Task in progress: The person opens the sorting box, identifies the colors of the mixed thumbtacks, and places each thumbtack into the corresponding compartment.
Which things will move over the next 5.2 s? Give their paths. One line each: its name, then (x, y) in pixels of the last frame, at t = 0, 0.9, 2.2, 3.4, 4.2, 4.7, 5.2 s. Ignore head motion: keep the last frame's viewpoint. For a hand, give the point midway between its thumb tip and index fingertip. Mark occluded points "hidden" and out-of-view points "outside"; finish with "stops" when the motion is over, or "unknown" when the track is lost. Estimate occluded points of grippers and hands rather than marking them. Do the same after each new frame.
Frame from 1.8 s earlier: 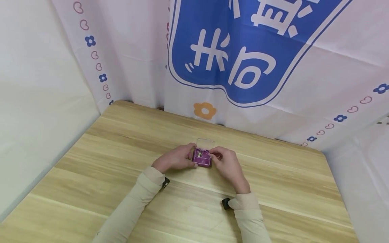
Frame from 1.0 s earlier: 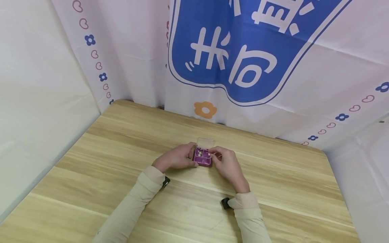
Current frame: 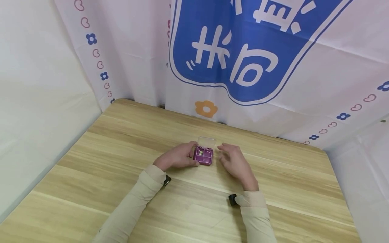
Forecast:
rose-gold thumbtack: hidden hidden (233, 168) (209, 153) (210, 152) hidden hidden
right hand: (214, 152) (233, 161) (228, 164) (204, 153) (206, 152) (215, 149) (229, 165)

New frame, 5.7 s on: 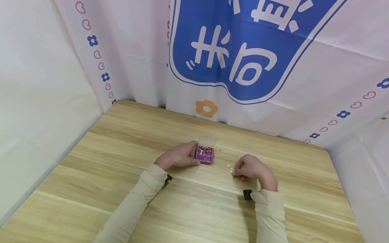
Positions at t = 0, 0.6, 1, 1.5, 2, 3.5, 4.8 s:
rose-gold thumbtack: (234, 174) (235, 171) (235, 169) (228, 156) (212, 152) hidden hidden
rose-gold thumbtack: (220, 151) (220, 151) (220, 151) (220, 151) hidden (218, 150) (209, 150)
right hand: (229, 174) (231, 171) (231, 168) (222, 157) (208, 153) (215, 153) (205, 150)

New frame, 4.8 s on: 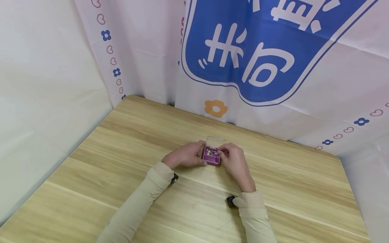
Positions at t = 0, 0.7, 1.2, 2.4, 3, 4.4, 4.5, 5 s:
rose-gold thumbtack: hidden hidden hidden (239, 171) (240, 171) (225, 151) (223, 150) (218, 151)
right hand: (213, 151) (213, 151) (219, 152) (234, 171) (236, 171) (220, 152) (218, 151) (213, 151)

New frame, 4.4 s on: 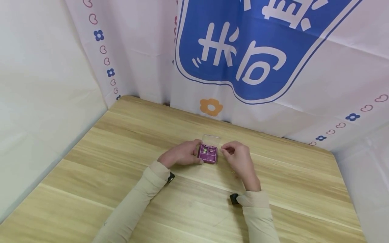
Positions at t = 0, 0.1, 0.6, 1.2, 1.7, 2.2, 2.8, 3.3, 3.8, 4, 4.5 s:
gold thumbtack: hidden hidden hidden hidden (232, 166) (231, 167) (230, 164) (232, 157) (230, 154) (225, 153) (205, 154)
right hand: (216, 150) (213, 149) (209, 149) (209, 149) (224, 155) (226, 166) (226, 164) (227, 158) (225, 155) (219, 155) (201, 156)

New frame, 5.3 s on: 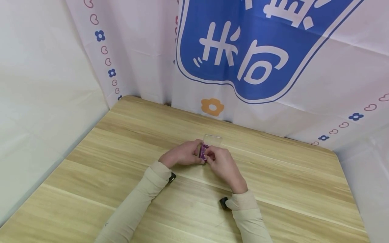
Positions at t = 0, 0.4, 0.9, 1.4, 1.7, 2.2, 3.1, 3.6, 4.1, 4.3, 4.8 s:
gold thumbtack: (235, 172) (235, 172) (235, 172) (235, 172) (235, 172) (236, 170) (236, 170) (237, 166) (237, 158) (234, 157) (223, 154)
right hand: (199, 157) (200, 157) (199, 157) (212, 154) (225, 158) (231, 173) (232, 173) (233, 168) (232, 159) (228, 157) (217, 154)

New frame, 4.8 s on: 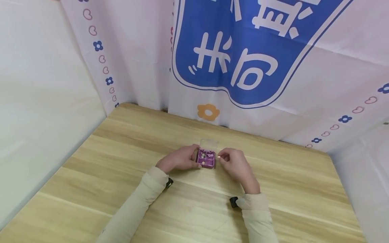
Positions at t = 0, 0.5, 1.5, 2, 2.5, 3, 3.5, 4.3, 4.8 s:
gold thumbtack: (219, 157) (206, 159) (202, 161) (202, 161) hidden hidden hidden hidden hidden
gold thumbtack: (232, 172) (232, 172) (232, 172) (232, 172) (232, 172) (232, 172) (232, 172) (237, 163) (234, 157)
right hand: (213, 158) (201, 158) (196, 161) (197, 160) (208, 159) (228, 166) (227, 172) (232, 164) (229, 158)

